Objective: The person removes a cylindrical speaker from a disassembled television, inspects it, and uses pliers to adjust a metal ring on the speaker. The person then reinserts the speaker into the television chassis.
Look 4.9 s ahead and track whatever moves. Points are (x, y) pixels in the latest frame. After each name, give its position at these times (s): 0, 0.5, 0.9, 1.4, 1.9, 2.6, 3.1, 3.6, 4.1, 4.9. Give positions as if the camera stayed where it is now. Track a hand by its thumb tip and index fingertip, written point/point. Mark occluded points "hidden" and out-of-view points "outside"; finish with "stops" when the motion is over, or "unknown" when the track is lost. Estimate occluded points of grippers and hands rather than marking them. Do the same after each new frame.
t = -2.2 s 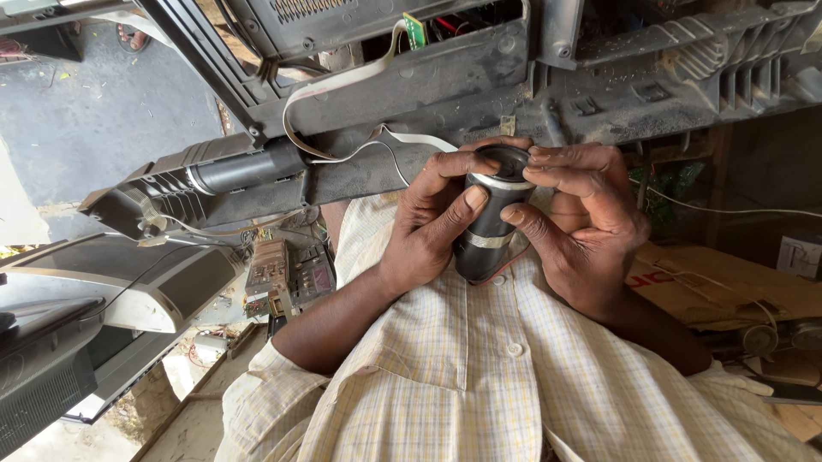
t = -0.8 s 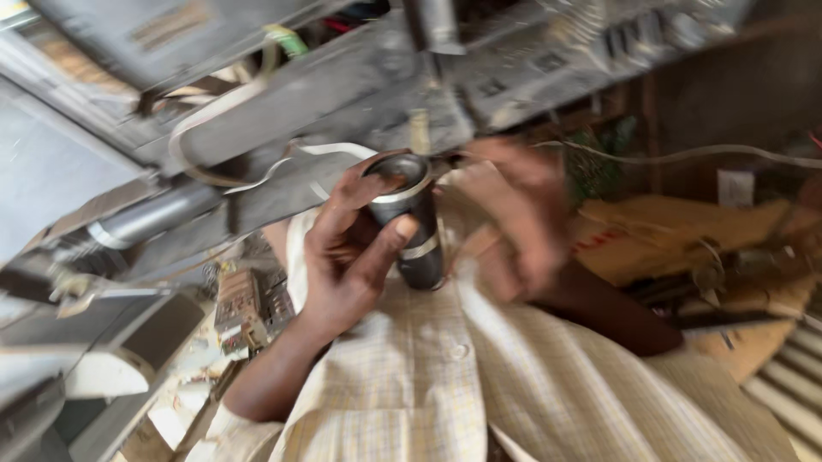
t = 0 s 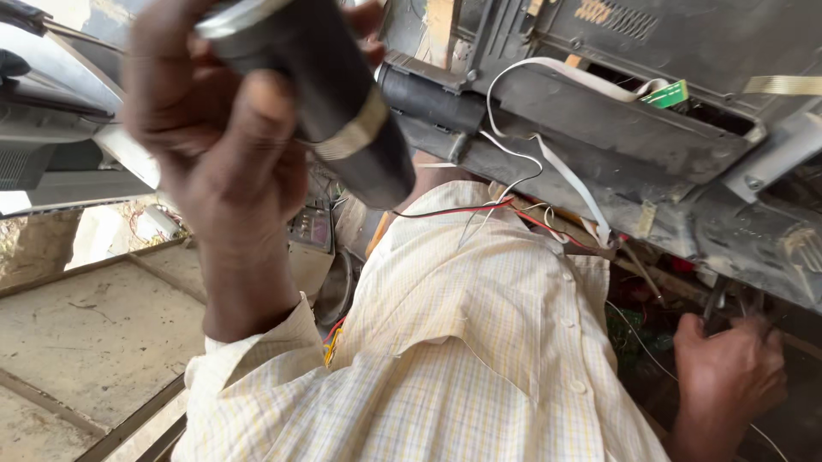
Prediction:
black cylindrical speaker with silver ring: (321, 90) (623, 253) (764, 347) (755, 338) (791, 335) (783, 349) (782, 352) (778, 347) (796, 342) (771, 369)
metal pliers: (732, 305) (726, 326) (810, 439) (775, 442) (769, 438) outside (740, 409) outside outside (805, 450)
left hand: (275, 86)/outside (600, 304)/(625, 253) (731, 378)/(765, 368) (718, 356)/(764, 348) (739, 359)/(797, 359) (733, 359)/(817, 363) (732, 355)/(819, 363) (726, 352)/(809, 351) (748, 362)/outside (773, 387)/outside
right hand: (698, 325)/(736, 338) (705, 347)/(754, 339) (769, 455)/(761, 438) (737, 454)/(734, 434) (731, 444)/(725, 429) outside/(779, 453) (700, 433)/(718, 420) (754, 461)/(762, 440) outside/(751, 454) (709, 415)/(769, 435)

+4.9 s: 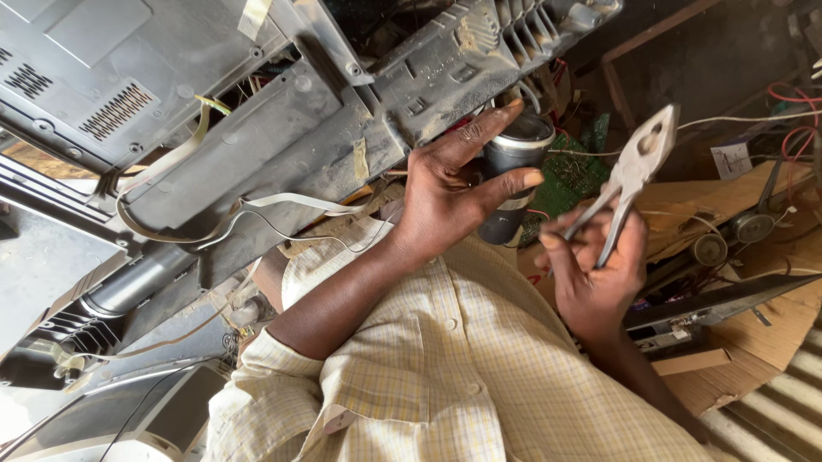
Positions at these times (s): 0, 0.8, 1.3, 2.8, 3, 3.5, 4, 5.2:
black cylindrical speaker with silver ring: (515, 173) (531, 164) (549, 126) (545, 143) (542, 143) (544, 146) (539, 142) (529, 173)
metal pliers: (628, 180) (626, 138) (647, 105) (628, 218) (589, 208) (647, 229) (593, 209) (625, 174)
left hand: (532, 183)/(521, 109) (537, 196)/(539, 140) (545, 167)/(555, 131) (539, 185)/(538, 133) (537, 190)/(534, 136) (531, 190)/(531, 140) (534, 187)/(527, 128) (513, 163)/(522, 107)
right hand: (554, 233)/(603, 195) (527, 215)/(601, 145) (536, 174)/(618, 120) (591, 247)/(592, 230) (583, 260)/(581, 243) (579, 259)/(582, 245) (571, 241)/(565, 228) (518, 242)/(596, 181)

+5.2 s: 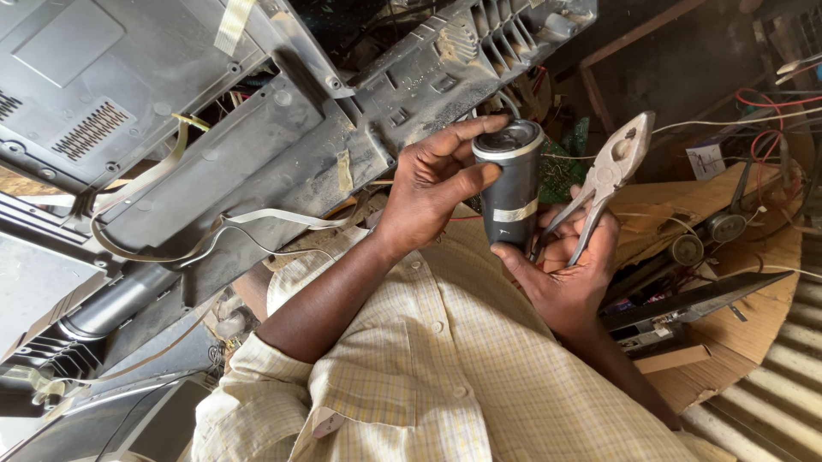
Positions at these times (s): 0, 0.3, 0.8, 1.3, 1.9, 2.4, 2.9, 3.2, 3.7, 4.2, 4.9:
black cylindrical speaker with silver ring: (510, 184) (507, 189) (497, 211) (485, 229) (494, 205) (510, 199) (506, 204) (504, 208) (495, 221) (485, 234) (477, 238)
metal pliers: (602, 184) (604, 193) (579, 212) (555, 233) (567, 249) (572, 260) (550, 271) (545, 282) (564, 289) (578, 264) (575, 238)
left hand: (495, 174)/(501, 120) (494, 182)/(501, 118) (508, 215)/(521, 153) (494, 221)/(498, 200) (505, 233)/(511, 138) (514, 218)/(534, 140) (511, 204)/(527, 152) (503, 202)/(527, 151) (491, 207)/(518, 170) (476, 219)/(507, 184) (489, 237)/(514, 193)
right hand: (502, 250)/(575, 191) (501, 254)/(574, 205) (492, 266)/(561, 220) (474, 280)/(535, 237) (479, 260)/(556, 242) (487, 248)/(550, 232) (476, 251)/(548, 243) (470, 258)/(543, 255) (472, 287)/(541, 252) (490, 295)/(570, 244) (511, 268)/(556, 229)

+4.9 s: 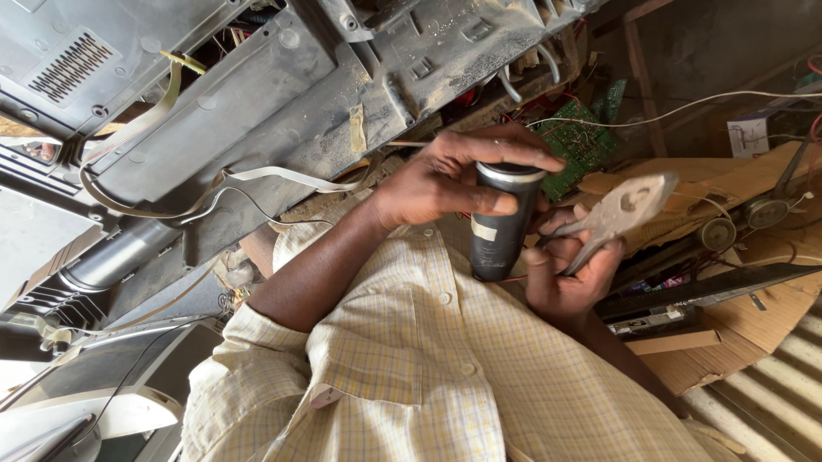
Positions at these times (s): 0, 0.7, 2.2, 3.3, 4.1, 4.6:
black cylindrical speaker with silver ring: (502, 216) (551, 114) (571, 107) (567, 98) (561, 95) (555, 132)
metal pliers: (609, 221) (702, 175) (654, 162) (746, 275) (593, 165) (663, 172)
left hand: (516, 216)/(550, 168) (561, 159)/(584, 83) (566, 142)/(576, 50) (565, 131)/(563, 48) (564, 127)/(556, 44) (569, 162)/(560, 53)
right hand: (532, 248)/(587, 209) (632, 212)/(657, 181) (636, 209)/(629, 177) (589, 223)/(618, 200) (566, 208)/(619, 162) (599, 219)/(633, 178)

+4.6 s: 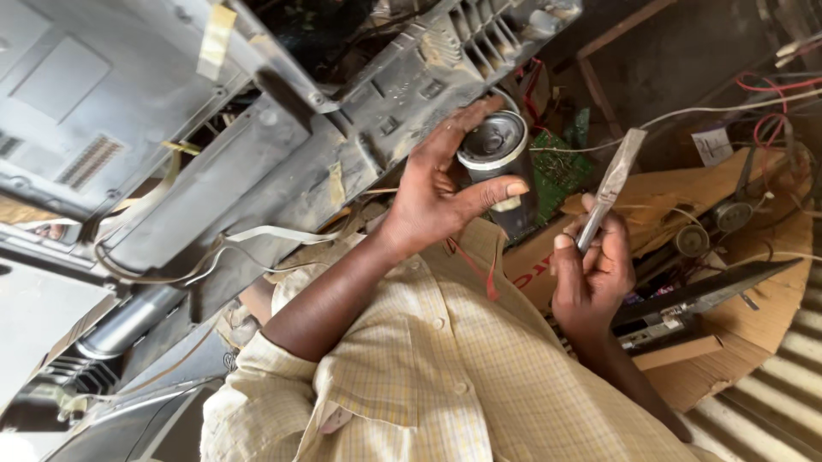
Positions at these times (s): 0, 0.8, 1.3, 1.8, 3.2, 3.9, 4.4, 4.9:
black cylindrical speaker with silver ring: (501, 171) (496, 184) (508, 141) (507, 139) (482, 149) (444, 219) (437, 198) (436, 208)
metal pliers: (608, 193) (564, 202) (601, 182) (554, 186) (548, 178) (490, 169) (411, 156) (411, 156)
left hand: (516, 194)/(494, 107) (503, 187)/(493, 115) (535, 172)/(496, 101) (517, 163)/(483, 99) (513, 183)/(439, 101) (425, 205)/(445, 132) (405, 185)/(432, 113) (408, 215)/(431, 148)
right hand: (561, 240)/(584, 201) (539, 248)/(557, 207) (564, 222)/(587, 186) (538, 217)/(578, 186) (540, 223)/(563, 169) (445, 136)/(453, 112) (430, 254)/(474, 162) (433, 249)/(463, 180)

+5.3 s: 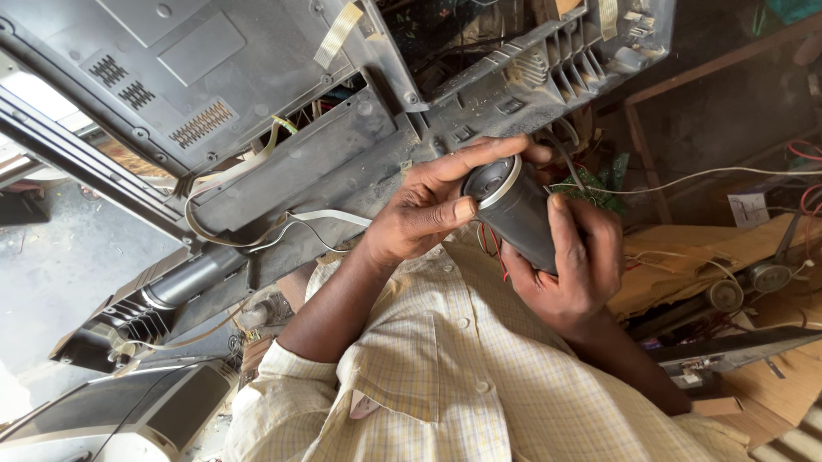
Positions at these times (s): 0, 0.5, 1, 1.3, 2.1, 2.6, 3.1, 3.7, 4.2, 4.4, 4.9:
black cylindrical speaker with silver ring: (518, 213) (519, 216) (515, 214) (514, 218) (508, 220) (507, 219) (508, 184) (514, 191) (534, 141) (529, 121) (507, 101)
left hand: (468, 212)/(516, 151) (492, 240)/(522, 142) (491, 221)/(502, 114) (482, 223)/(506, 119) (491, 221)/(497, 126) (513, 246)/(507, 163) (515, 236)/(486, 137) (508, 217)/(489, 131) (482, 207)/(464, 130) (475, 172)/(449, 132) (470, 161)/(433, 117)
right hand: (514, 225)/(553, 198) (525, 218)/(544, 226) (493, 233)/(536, 235) (488, 236)/(537, 238) (484, 262)/(556, 242) (480, 255)/(532, 200) (469, 274)/(539, 183) (533, 229)/(576, 115) (574, 131)/(581, 84) (565, 103)/(560, 92) (528, 82)/(545, 89)

